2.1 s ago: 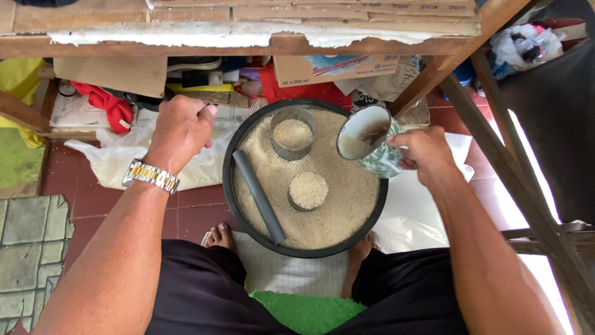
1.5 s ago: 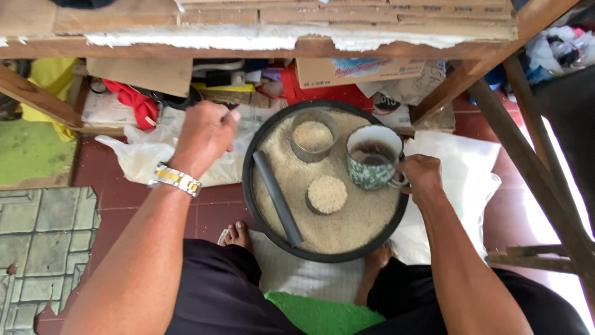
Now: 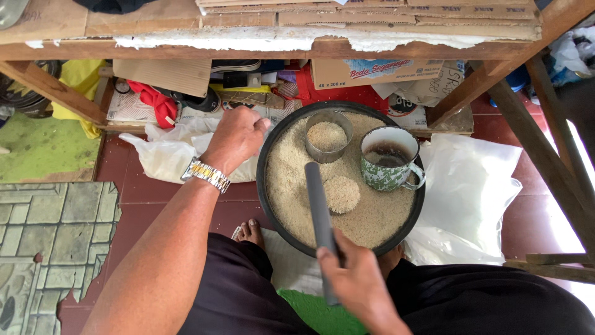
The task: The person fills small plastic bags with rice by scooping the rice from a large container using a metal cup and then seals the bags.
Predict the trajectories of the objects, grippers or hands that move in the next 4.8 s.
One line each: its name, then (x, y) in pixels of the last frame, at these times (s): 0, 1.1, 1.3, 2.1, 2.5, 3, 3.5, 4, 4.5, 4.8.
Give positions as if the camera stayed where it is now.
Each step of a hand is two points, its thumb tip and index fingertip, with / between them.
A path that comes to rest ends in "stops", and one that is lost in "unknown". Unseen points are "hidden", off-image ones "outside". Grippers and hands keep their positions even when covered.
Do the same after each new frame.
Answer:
gray plastic pipe: (322, 231) (333, 215) (333, 212) (353, 198) (359, 187) (346, 205) (305, 198) (279, 197) (290, 191) (290, 191)
left hand: (269, 122)/(251, 142) (317, 179)/(314, 182) (318, 181)/(313, 185) (336, 168)/(329, 170) (336, 162)/(332, 168) (328, 176)/(322, 181) (298, 160)/(290, 162) (281, 155)/(261, 144) (322, 123)/(305, 121) (305, 135)/(308, 119)
right hand: (321, 249)/(322, 238) (345, 245)/(350, 228) (347, 243)/(353, 226) (370, 231)/(372, 215) (378, 217)/(381, 201) (362, 238)/(365, 221) (314, 237)/(323, 220) (349, 219)/(363, 206) (319, 210)/(349, 181) (317, 212)/(342, 180)

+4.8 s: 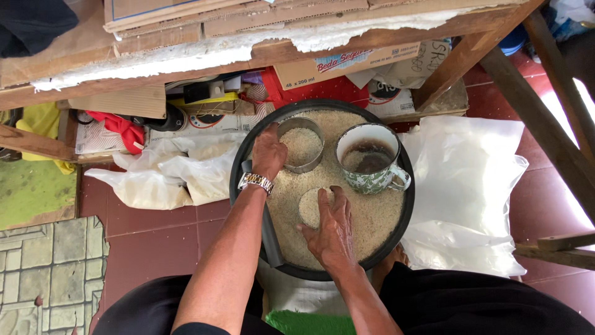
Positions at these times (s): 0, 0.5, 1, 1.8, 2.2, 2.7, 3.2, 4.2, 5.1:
tall dark metal cup: (318, 208) (328, 211) (331, 216) (334, 224) (344, 203) (373, 145) (347, 138) (351, 123) (354, 110)
wide metal measuring cup: (299, 145) (302, 154) (300, 163) stops
left hand: (279, 143)/(280, 124) (283, 156)/(285, 151) (272, 176)/(278, 177) (319, 196)/(327, 198) (304, 183)/(322, 194) (244, 146)/(263, 156) (217, 135)/(226, 146) (209, 130)/(222, 142) (206, 128)/(214, 135)
right hand: (298, 230)/(321, 191) (314, 226)/(338, 193) (317, 235)/(339, 199) (354, 224)/(343, 212) (357, 202)/(358, 195) (375, 141)/(393, 130) (350, 129)/(365, 113) (347, 119)/(363, 102) (336, 114)/(366, 87)

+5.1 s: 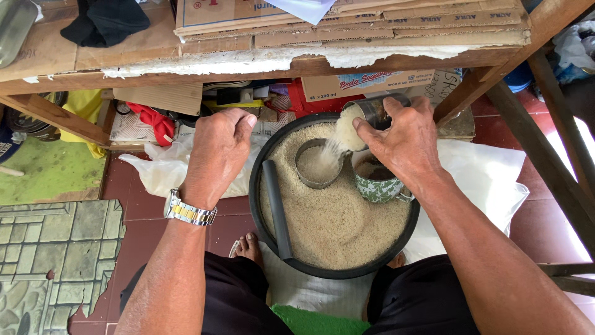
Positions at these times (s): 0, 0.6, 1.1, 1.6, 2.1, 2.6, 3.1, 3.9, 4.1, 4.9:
tall dark metal cup: (373, 118) (367, 115) (369, 108) (358, 104) (364, 101) (355, 102) (360, 100) (353, 99) (355, 97) (343, 103)
left hand: (249, 119)/(253, 126) (250, 120)/(253, 128) (250, 121)/(252, 129) (250, 120)/(252, 128) (248, 122)/(250, 129) (248, 122)/(250, 129) (250, 122)/(252, 128) (251, 122)/(241, 144) (252, 122)/(242, 143) (247, 120)/(236, 145)
right hand: (357, 118)/(385, 100) (350, 121)/(379, 99) (348, 119)/(380, 96) (337, 126)/(364, 97) (339, 122)/(369, 94) (330, 128)/(359, 97) (341, 125)/(364, 96) (328, 129)/(357, 96) (331, 127)/(361, 95) (320, 135)/(346, 104)

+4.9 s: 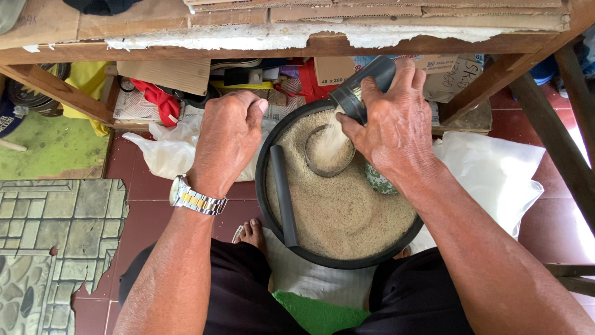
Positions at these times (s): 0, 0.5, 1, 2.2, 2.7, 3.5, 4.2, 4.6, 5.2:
tall dark metal cup: (364, 87) (363, 82) (366, 89) (359, 79) (364, 92) (317, 174) (369, 219) (384, 210) (394, 207)
left hand: (261, 102)/(249, 127) (263, 103)/(250, 126) (264, 103)/(251, 128) (263, 104)/(251, 127) (268, 103)/(259, 127) (285, 174)/(303, 174) (347, 220)/(350, 228) (366, 214)/(366, 227) (296, 162)/(297, 166)
right hand: (337, 121)/(367, 88) (337, 118)/(369, 82) (342, 131)/(371, 88) (340, 123)/(369, 80) (334, 123)/(368, 91) (329, 148)/(354, 112) (406, 126)/(433, 95) (403, 124)/(425, 95) (435, 127)/(451, 99)

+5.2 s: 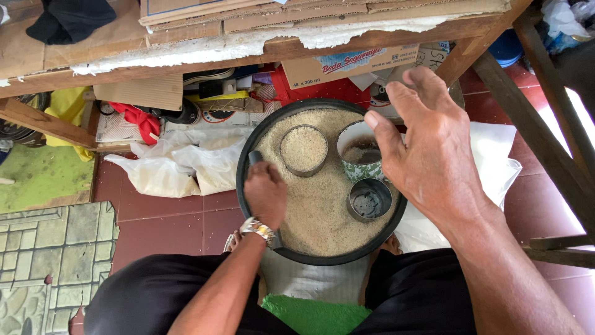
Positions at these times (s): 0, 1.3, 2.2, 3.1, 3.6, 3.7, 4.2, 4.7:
gray plastic pipe: (264, 199) (287, 144) (256, 179) (267, 189) stops
clear empty plastic bag: (483, 172) (483, 172) (483, 172) (483, 172) (469, 185) (476, 183) outside (429, 145)
left hand: (271, 166)/(273, 169) (290, 154)/(277, 133) (263, 185)/(247, 171) (262, 185)/(256, 177) (259, 176)/(259, 165) (267, 169)/(269, 161) (354, 152)/(350, 129) (284, 95)/(292, 88)
right hand: (373, 117)/(385, 90) (381, 123)/(389, 104) (487, 65)/(507, 98) (449, 235)/(458, 250) (498, 232)/(487, 216) (517, 242)/(509, 238) outside outside/(589, 150)

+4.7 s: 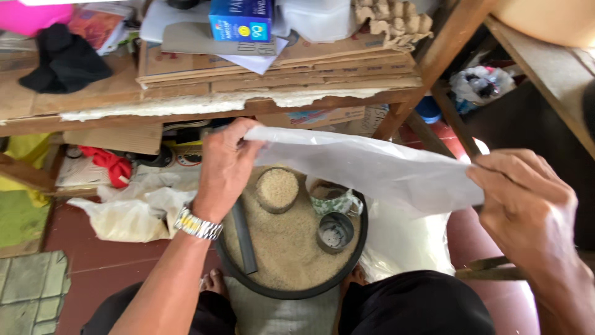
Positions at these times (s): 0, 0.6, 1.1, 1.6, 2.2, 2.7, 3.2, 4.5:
clear empty plastic bag: (367, 169) (125, 210) (186, 207) (200, 228) (199, 239) (197, 202) (215, 200) (258, 135)
left hand: (265, 139)/(271, 134) (60, 216)/(68, 208) (188, 221)/(179, 217) (223, 273)/(225, 263) (196, 272)/(181, 270) (152, 285)/(154, 225) (178, 273)/(182, 224) (185, 149)/(189, 137)
right hand: (498, 167)/(468, 176) (305, 192)/(279, 197) (209, 240)/(225, 180) (231, 256)/(251, 235) (250, 246)/(234, 245) (228, 226)/(221, 226) (271, 202)/(254, 190) (326, 136)/(310, 118)

